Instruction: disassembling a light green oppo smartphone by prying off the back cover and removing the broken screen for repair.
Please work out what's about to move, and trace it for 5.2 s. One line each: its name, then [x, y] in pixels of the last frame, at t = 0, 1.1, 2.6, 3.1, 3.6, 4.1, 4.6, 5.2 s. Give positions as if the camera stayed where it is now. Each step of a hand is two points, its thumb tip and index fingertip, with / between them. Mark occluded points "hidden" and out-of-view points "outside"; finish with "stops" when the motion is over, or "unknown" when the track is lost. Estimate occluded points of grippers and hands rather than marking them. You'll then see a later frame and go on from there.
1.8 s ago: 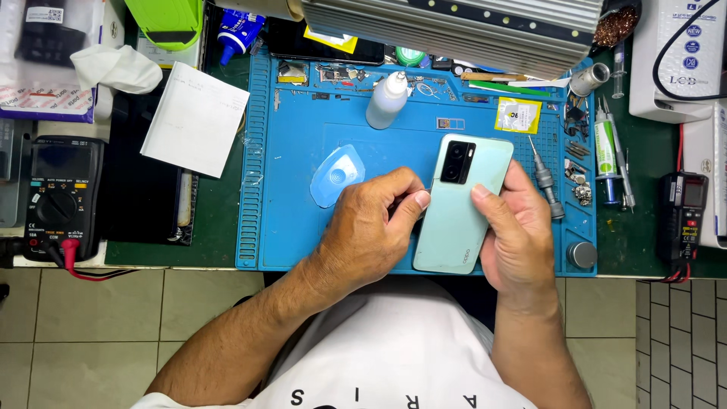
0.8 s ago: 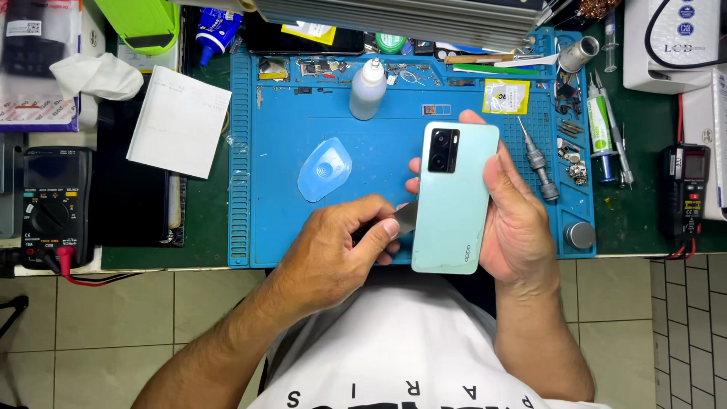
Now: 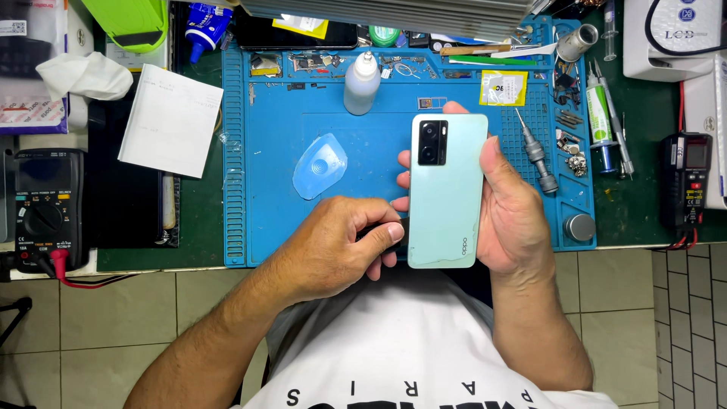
light green Oppo smartphone: [446, 191] [475, 174] [430, 202] [432, 202] [429, 210] [427, 209] [425, 211] [421, 212]
thin metal pry blade with black label: [382, 228] [416, 261] [377, 238] [376, 233] [369, 235] [368, 238] [369, 240] [369, 245]
left hand: [398, 228]/[391, 255] [424, 252]/[429, 266] [395, 239]/[370, 227] [386, 240]/[366, 217] [377, 241]/[366, 209] [376, 241]/[378, 213] [378, 241]/[383, 221] [385, 246]/[389, 227]
right hand: [492, 141]/[449, 107] [547, 138]/[497, 103] [484, 168]/[437, 180] [489, 165]/[439, 179] [485, 164]/[434, 186] [481, 162]/[429, 185] [480, 164]/[428, 185] [473, 163]/[422, 187]

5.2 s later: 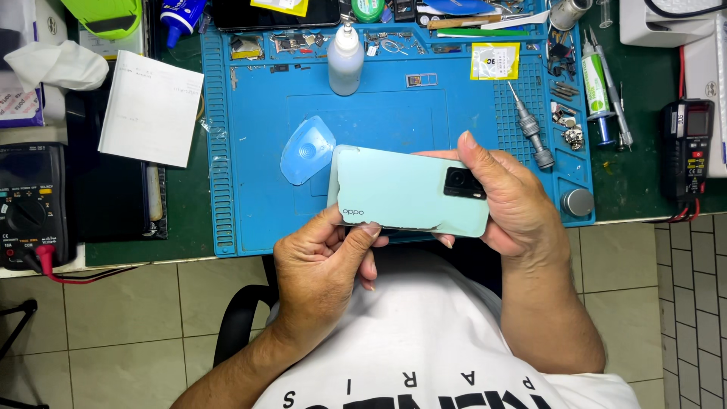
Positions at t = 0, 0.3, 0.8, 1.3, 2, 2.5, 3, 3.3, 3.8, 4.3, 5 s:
light green Oppo smartphone: [410, 191] [408, 189] [405, 191] [405, 183] [403, 175] [404, 176] [404, 176] [403, 167] [402, 166] [399, 173] [416, 157]
thin metal pry blade with black label: [357, 226] [354, 225] [355, 229] [366, 224] [375, 223] [373, 220] [371, 218] [373, 216] [372, 223] [372, 231] [321, 204]
left hand: [373, 226]/[377, 207] [370, 224]/[377, 214] [368, 228]/[376, 217] [368, 225]/[368, 216] [363, 229]/[362, 211] [358, 226]/[357, 209] [359, 225]/[351, 214] [359, 223]/[353, 215] [374, 223]/[375, 215] [373, 228]/[387, 238] [319, 205]/[329, 211]
right hand: [461, 135]/[410, 165] [459, 136]/[409, 164] [455, 139]/[407, 164] [457, 137]/[414, 157] [460, 136]/[417, 149] [457, 136]/[416, 148] [458, 132]/[413, 147] [463, 130]/[415, 143] [461, 133]/[413, 141] [438, 150]/[408, 147] [478, 126]/[430, 130]

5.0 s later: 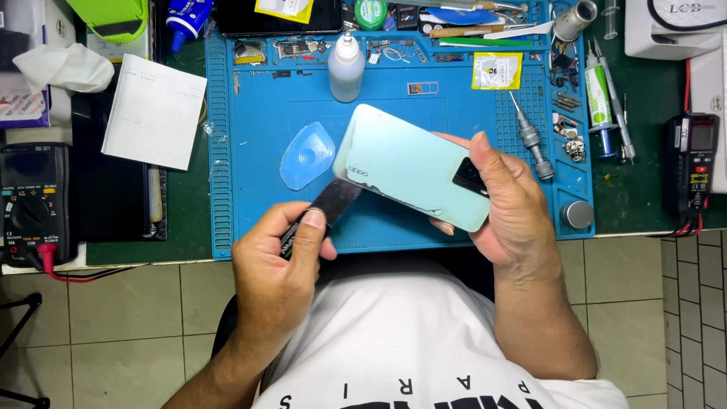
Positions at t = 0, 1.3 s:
light green Oppo smartphone: [415, 168] [424, 182]
thin metal pry blade with black label: [318, 214] [273, 178]
left hand: [316, 214]/[326, 219] [434, 204]/[397, 173]
right hand: [476, 139]/[429, 141] [515, 113]/[436, 152]

